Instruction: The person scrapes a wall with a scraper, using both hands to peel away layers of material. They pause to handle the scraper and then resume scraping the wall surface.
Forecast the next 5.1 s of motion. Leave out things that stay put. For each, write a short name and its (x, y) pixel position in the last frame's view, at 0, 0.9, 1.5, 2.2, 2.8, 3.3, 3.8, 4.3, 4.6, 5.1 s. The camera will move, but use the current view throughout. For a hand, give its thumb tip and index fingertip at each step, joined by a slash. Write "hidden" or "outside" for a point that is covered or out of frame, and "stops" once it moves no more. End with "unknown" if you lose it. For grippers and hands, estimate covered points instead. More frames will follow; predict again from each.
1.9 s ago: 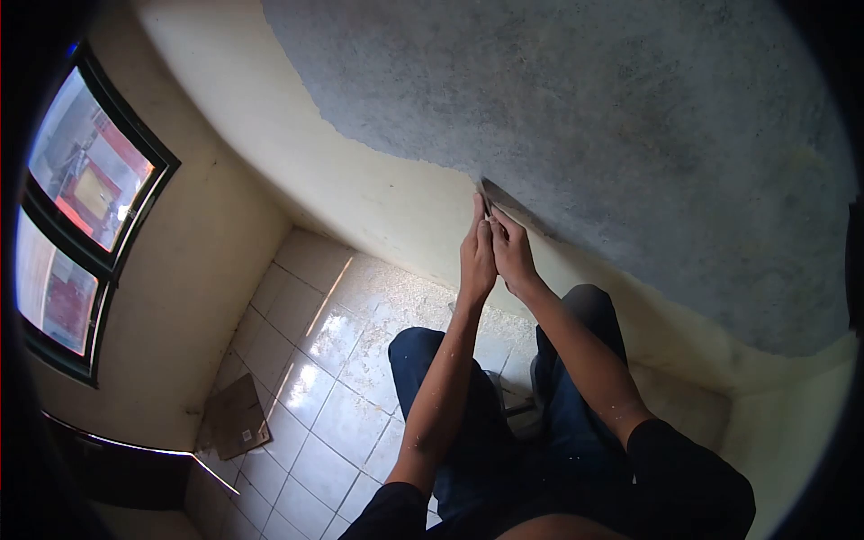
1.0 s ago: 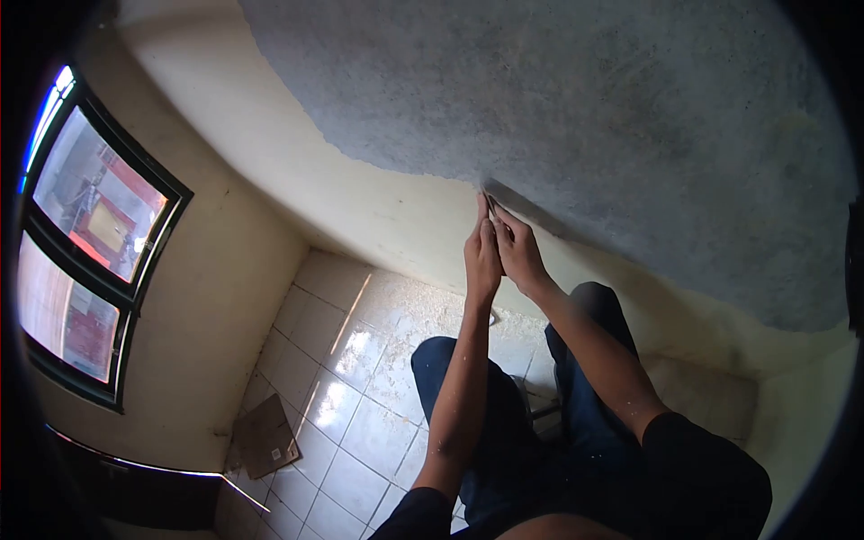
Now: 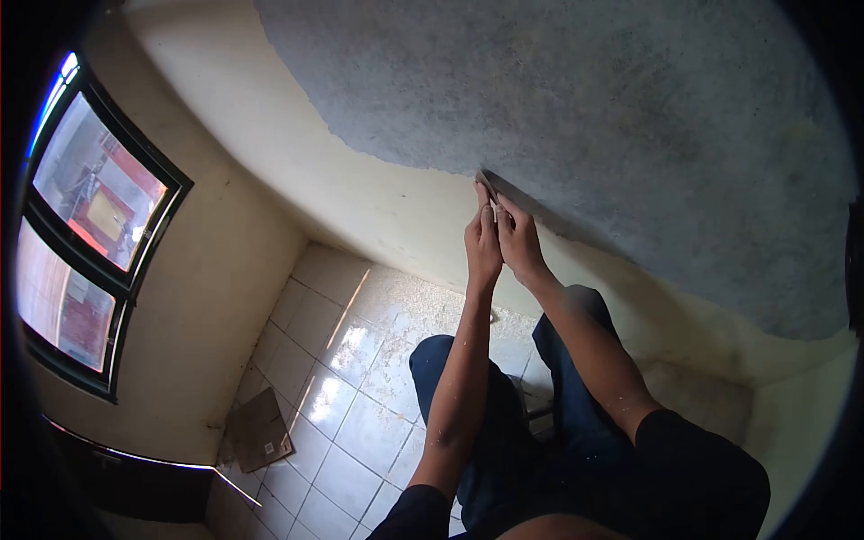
metal scraper with wooden handle: (491, 201) (479, 196) (483, 205) (487, 204) (486, 199) (491, 203) (485, 204) (508, 221) (510, 214) (498, 212)
left hand: (486, 203)/(485, 184) (471, 204)/(464, 182) (472, 207)/(474, 188) (478, 209)/(472, 187) (493, 206)/(473, 185) (492, 208)/(471, 186) (486, 210)/(475, 193) (514, 227)/(493, 207) (513, 220)/(491, 199) (497, 217)/(482, 196)
right hand: (500, 207)/(498, 195) (486, 203)/(481, 192) (486, 212)/(483, 200) (489, 209)/(483, 196) (490, 208)/(486, 194) (494, 212)/(489, 199) (486, 215)/(480, 202) (515, 228)/(506, 219) (518, 221)/(507, 216) (504, 220)/(498, 211)

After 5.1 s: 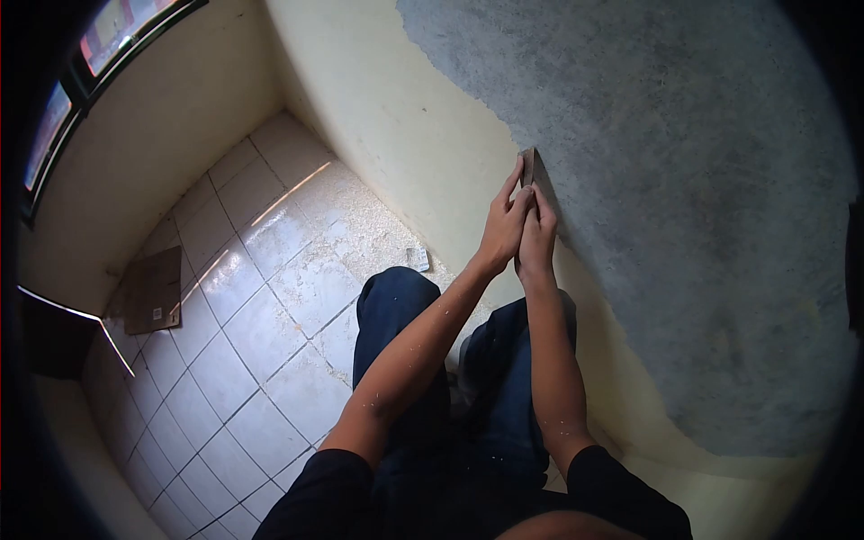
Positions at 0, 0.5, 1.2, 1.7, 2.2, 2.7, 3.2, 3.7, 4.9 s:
metal scraper with wooden handle: (527, 184) (505, 148) (526, 180) (518, 174) (524, 179) (529, 182) (509, 164) (529, 178) (560, 241)
left hand: (529, 188)/(520, 160) (505, 155)/(499, 135) (518, 178)/(522, 158) (505, 169)/(511, 150) (514, 172)/(519, 154) (523, 177)/(529, 160) (501, 158)/(505, 142) (521, 175)/(524, 154) (556, 255)/(557, 214)
right hand: (529, 195)/(523, 181) (506, 164)/(500, 151) (526, 189)/(521, 176) (515, 181)/(509, 170) (521, 186)/(519, 175) (530, 190)/(526, 177) (513, 170)/(508, 161) (529, 187)/(522, 174) (562, 247)/(557, 234)

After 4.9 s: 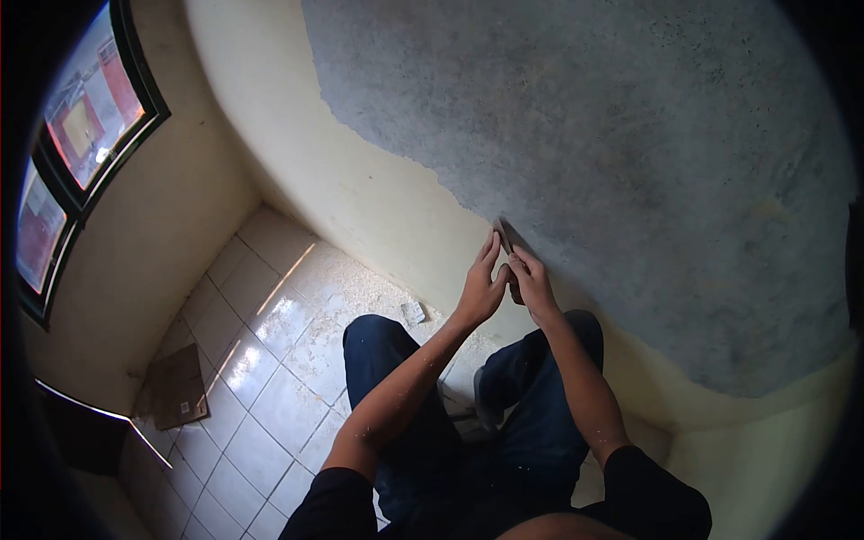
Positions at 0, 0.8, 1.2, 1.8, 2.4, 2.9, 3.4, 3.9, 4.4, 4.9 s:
metal scraper with wooden handle: (508, 252) (509, 251) (491, 250) (488, 275) (476, 298) (485, 273) (518, 256) (514, 250) (514, 254) (508, 250)
left hand: (505, 266)/(496, 230) (511, 268)/(504, 234) (493, 253)/(481, 224) (478, 255)/(470, 231) (471, 289)/(480, 284) (481, 259)/(489, 248) (516, 246)/(517, 254) (508, 243)/(493, 232) (511, 266)/(501, 234) (504, 264)/(493, 234)
right hand: (511, 257)/(507, 248) (515, 258)/(508, 244) (493, 254)/(486, 241) (503, 278)/(493, 261) (519, 306)/(511, 287) (529, 279)/(528, 283) (518, 275)/(519, 281) (518, 251)/(510, 239) (518, 259)/(513, 245) (512, 250)/(507, 243)

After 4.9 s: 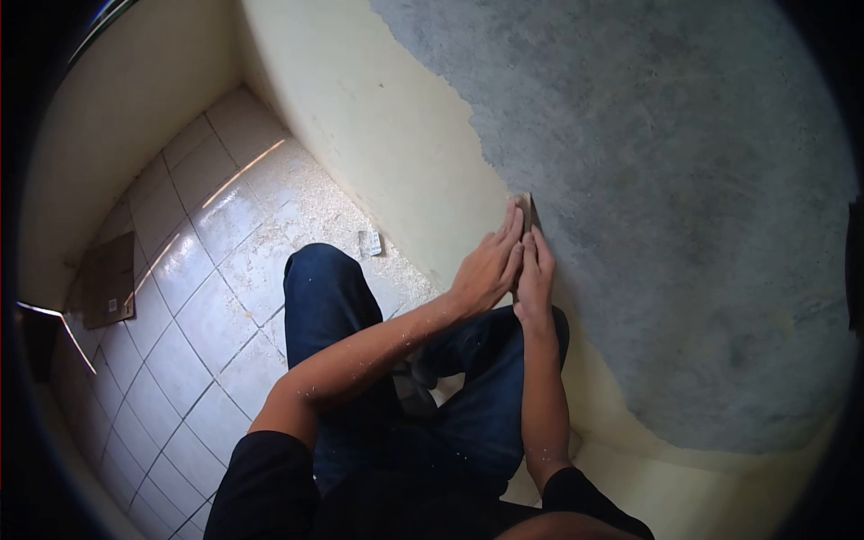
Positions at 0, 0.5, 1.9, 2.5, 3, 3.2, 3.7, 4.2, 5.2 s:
right hand: (528, 233)/(521, 220) (524, 232)/(519, 217) (522, 243)/(519, 230) (545, 242)/(527, 235) (527, 248)/(520, 226) (527, 245)/(512, 234) (526, 250)/(520, 232) (516, 241)/(511, 223) (513, 242)/(512, 223)

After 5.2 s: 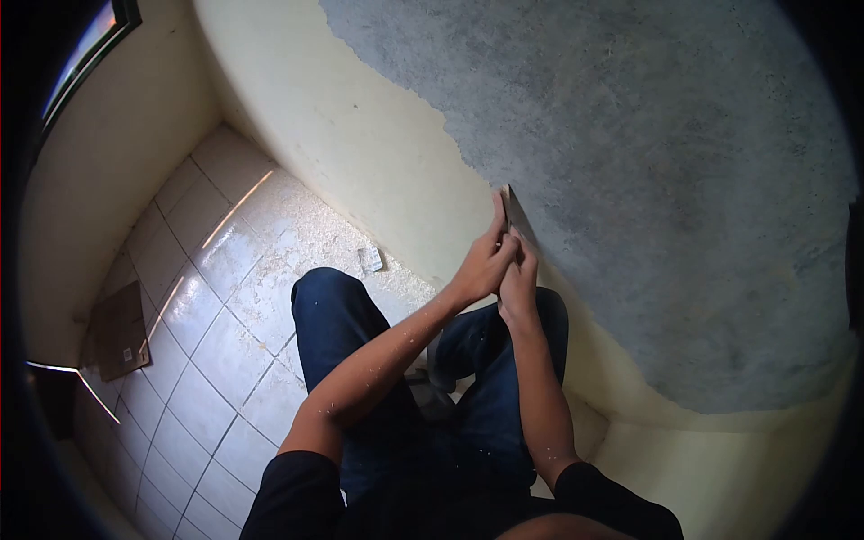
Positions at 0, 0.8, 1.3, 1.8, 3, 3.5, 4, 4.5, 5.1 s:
metal scraper with wooden handle: (508, 223) (508, 231) (499, 221) (496, 215) (481, 207) (510, 220) (501, 220) (495, 218) (494, 222)
left hand: (512, 236)/(496, 191) (511, 248)/(505, 207) (503, 238)/(495, 199) (502, 227)/(495, 190) (474, 206)/(479, 198) (510, 238)/(508, 198) (495, 241)/(498, 194) (481, 236)/(492, 196) (482, 234)/(489, 195)
right hand: (504, 238)/(501, 220) (496, 245)/(497, 224) (494, 244)/(493, 231) (492, 236)/(490, 221) (487, 224)/(494, 201) (510, 232)/(505, 215) (505, 231)/(499, 214) (498, 233)/(493, 214) (495, 232)/(491, 213)

